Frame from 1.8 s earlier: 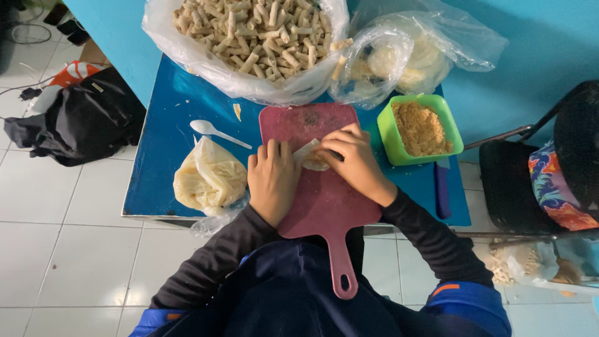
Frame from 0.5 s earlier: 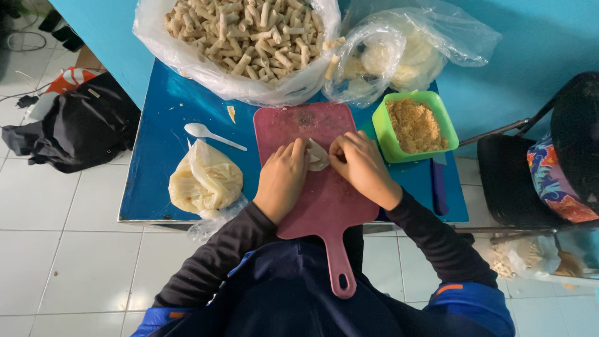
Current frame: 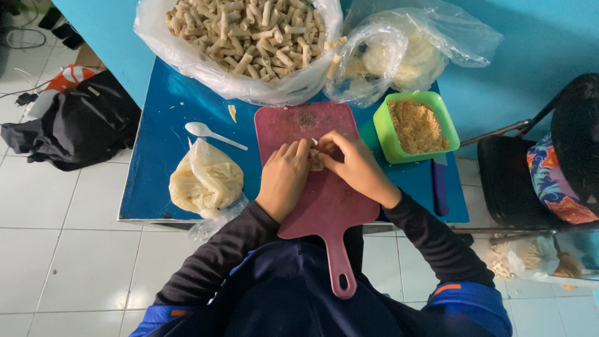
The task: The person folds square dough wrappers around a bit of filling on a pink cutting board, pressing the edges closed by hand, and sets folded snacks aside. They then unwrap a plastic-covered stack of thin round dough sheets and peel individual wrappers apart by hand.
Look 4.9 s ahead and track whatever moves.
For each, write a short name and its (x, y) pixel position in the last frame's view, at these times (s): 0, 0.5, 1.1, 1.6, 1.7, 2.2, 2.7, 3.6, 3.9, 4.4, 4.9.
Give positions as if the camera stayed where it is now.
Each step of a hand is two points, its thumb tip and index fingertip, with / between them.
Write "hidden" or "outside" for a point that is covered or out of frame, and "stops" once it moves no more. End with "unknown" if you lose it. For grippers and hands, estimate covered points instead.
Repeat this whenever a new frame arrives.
small filled dough wrapper roll: (315, 156) (310, 156) (311, 150) (312, 150) (311, 149) (311, 146) (311, 145) (310, 141) stops
left hand: (310, 160)/(310, 146) (302, 172)/(306, 150) (305, 155)/(299, 147) (305, 155)/(302, 152) (304, 160)/(304, 151) (300, 155)/(307, 142) (299, 154)/(302, 146) (299, 147)/(300, 139) (299, 142)/(301, 137) (298, 143)/(301, 133) (307, 139)/(301, 131)
right hand: (319, 156)/(320, 146) (325, 170)/(313, 160) (317, 158)/(317, 150) (318, 162)/(315, 154) (318, 165)/(316, 154) (318, 153)/(316, 146) (317, 154)/(312, 143) (316, 149)/(314, 140) (317, 141)/(317, 135) (321, 135)/(316, 124) (319, 149)/(315, 125)

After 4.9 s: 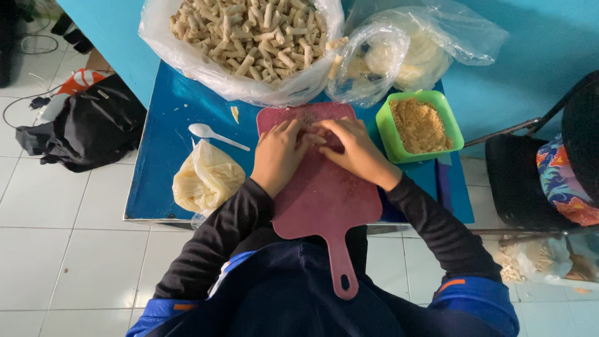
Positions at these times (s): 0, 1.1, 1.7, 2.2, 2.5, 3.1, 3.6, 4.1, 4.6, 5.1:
small filled dough wrapper roll: (314, 139) (287, 60) hidden hidden hidden hidden hidden hidden hidden hidden
large plastic bag of rolled snacks: (245, 41) (245, 41) (245, 41) (241, 25) (239, 25) (236, 30) (239, 32) (245, 33) (246, 16) (247, 23)
clear plastic bag with rolled rim: (368, 65) (368, 65) (368, 65) (368, 65) (355, 87) stops
large empty clear plastic bag: (457, 29) (457, 29) (457, 29) (457, 29) (457, 29) (446, 7) outside outside (440, 4) (440, 4)
small rolled snack: hidden hidden hidden hidden hidden hidden hidden hidden (353, 33) outside
left hand: (310, 139)/(304, 132) (284, 183)/(285, 154) (325, 120)/(325, 108) (316, 73)/(325, 43) (309, 66)/(308, 48) (292, 58)/(291, 49) (300, 57)/(303, 49) (266, 55)/(266, 35) (285, 63)/(291, 52) (267, 65)/(271, 48)
right hand: (322, 150)/(317, 126) (291, 66)/(300, 64) (359, 157)/(354, 146) (363, 56)/(349, 31) (351, 87)/(352, 87) (351, 37)/(346, 32) (340, 41)/(342, 33) (346, 28)/(343, 13) (350, 21)/(350, 8) outside

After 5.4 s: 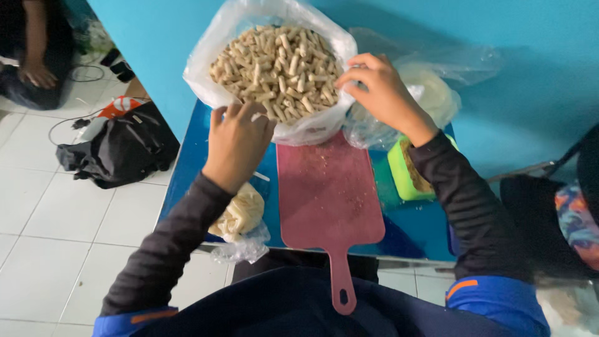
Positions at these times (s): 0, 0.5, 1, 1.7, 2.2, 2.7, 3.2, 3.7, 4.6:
clear plastic bag with rolled rim: (369, 126) (376, 108) (379, 84) (386, 88) (365, 122) (355, 95) (382, 98) (372, 90) (386, 85)
left hand: (270, 124)/(268, 123) (342, 196)/(346, 184) (355, 118)/(387, 103) (347, 97)/(363, 81) (339, 99)/(343, 86) (327, 74)/(315, 60) (347, 91)/(343, 69) (311, 74)/(311, 47) (317, 80)/(337, 46)
right hand: (349, 88)/(342, 83) (388, 108)/(413, 114) (399, 82)/(401, 80) (416, 73)/(415, 72) (403, 98)/(403, 89) (427, 76)/(423, 70) (422, 96)/(433, 66) (428, 103)/(435, 84) (420, 108)/(435, 109)

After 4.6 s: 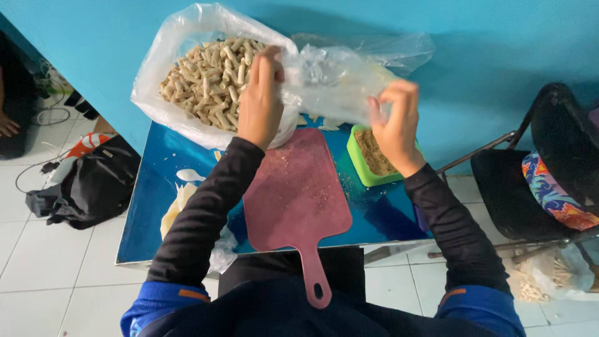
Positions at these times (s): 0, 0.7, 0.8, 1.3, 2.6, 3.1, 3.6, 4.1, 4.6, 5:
clear plastic bag with rolled rim: (332, 84) (352, 93) (359, 76) (349, 61) (340, 105) (344, 97) (348, 97) (355, 99) (357, 102) (359, 105)
plastic-covered stack of round dough sheets: (370, 84) (370, 84) (370, 84) (370, 84) (380, 78) (404, 88) (393, 83) (449, 42) (354, 158) (224, 266)
small knotted bag of pale paste: (178, 211) (178, 211) (178, 211) (178, 211) (178, 211) (178, 211) (178, 211) (178, 211) (178, 211) (190, 227)
left hand: (267, 88)/(277, 53) (306, 87)/(305, 87) (291, 66)/(298, 69) (294, 60)/(292, 39) (337, 108)/(334, 108) (333, 89)/(325, 78) (337, 83)/(344, 54) (373, 74)/(370, 47) (238, 205)/(243, 192) (229, 252)/(234, 231)
right hand: (370, 102)/(383, 100) (403, 87)/(396, 66) (420, 72)/(409, 57) (404, 61)/(401, 33) (365, 71)/(378, 65) (412, 72)/(434, 56) (429, 20)/(418, 34) outside (452, 50)/(434, 57) (357, 120)/(331, 121)

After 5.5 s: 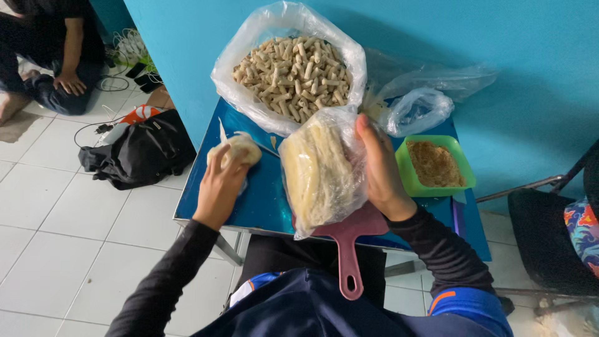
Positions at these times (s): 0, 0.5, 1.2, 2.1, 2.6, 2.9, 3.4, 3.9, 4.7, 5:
plastic-covered stack of round dough sheets: (324, 170) (312, 175) (344, 191) (341, 208) (339, 211) (338, 214) (335, 220) (319, 216) (289, 174) (288, 170)
small knotted bag of pale paste: (234, 155) (231, 151) (226, 153) (226, 153) (227, 153) (228, 152) (225, 152) (230, 139) (226, 144) (226, 144)
white plastic spoon: (265, 149) (265, 149) (258, 138) (263, 151) hidden hidden hidden hidden hidden hidden
left hand: (240, 175)/(247, 164) (235, 188)/(244, 175) (256, 155)/(254, 155) (250, 178)/(242, 177) (222, 177)/(226, 157) (228, 175)/(230, 157) (238, 178)/(230, 162) (238, 159)/(233, 141) (286, 203)/(257, 154) (298, 213)/(255, 155)
right hand: (364, 117)/(344, 118) (342, 134)/(329, 127) (387, 148)/(364, 145) (379, 167)/(362, 168) (375, 170)/(363, 174) (374, 175)/(355, 174) (370, 175)/(353, 178) (353, 171)/(336, 174) (302, 138)/(301, 125) (303, 138)/(298, 125)

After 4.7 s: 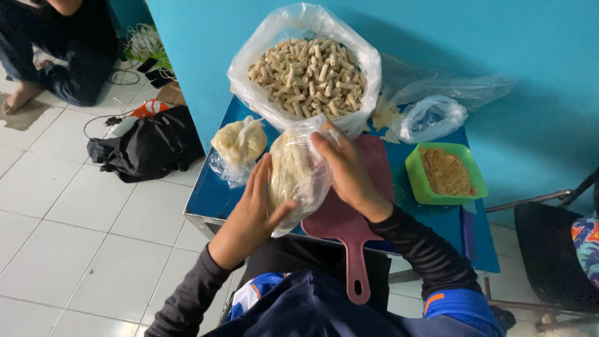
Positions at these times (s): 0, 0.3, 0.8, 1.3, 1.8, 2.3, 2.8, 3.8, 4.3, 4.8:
plastic-covered stack of round dough sheets: (299, 175) (299, 171) (298, 169) (300, 170) (307, 167) (310, 171) (310, 178) (282, 267) (272, 202) (247, 197)
left hand: (295, 204)/(268, 154) (306, 215)/(267, 154) (299, 211)/(273, 155) (292, 211)/(279, 158) (298, 209)/(291, 159) (298, 209)/(292, 161) (301, 217)/(280, 165) (262, 231)/(266, 213) (242, 181)/(240, 168) (214, 184)/(217, 168)
right hand: (315, 140)/(313, 126) (317, 139)/(312, 126) (365, 121)/(345, 99) (406, 163)/(394, 158) (340, 172)/(311, 155) (342, 163)/(317, 141) (340, 176)/(315, 153) (323, 257)/(298, 235) (303, 219)/(287, 186) (269, 176)/(256, 177)

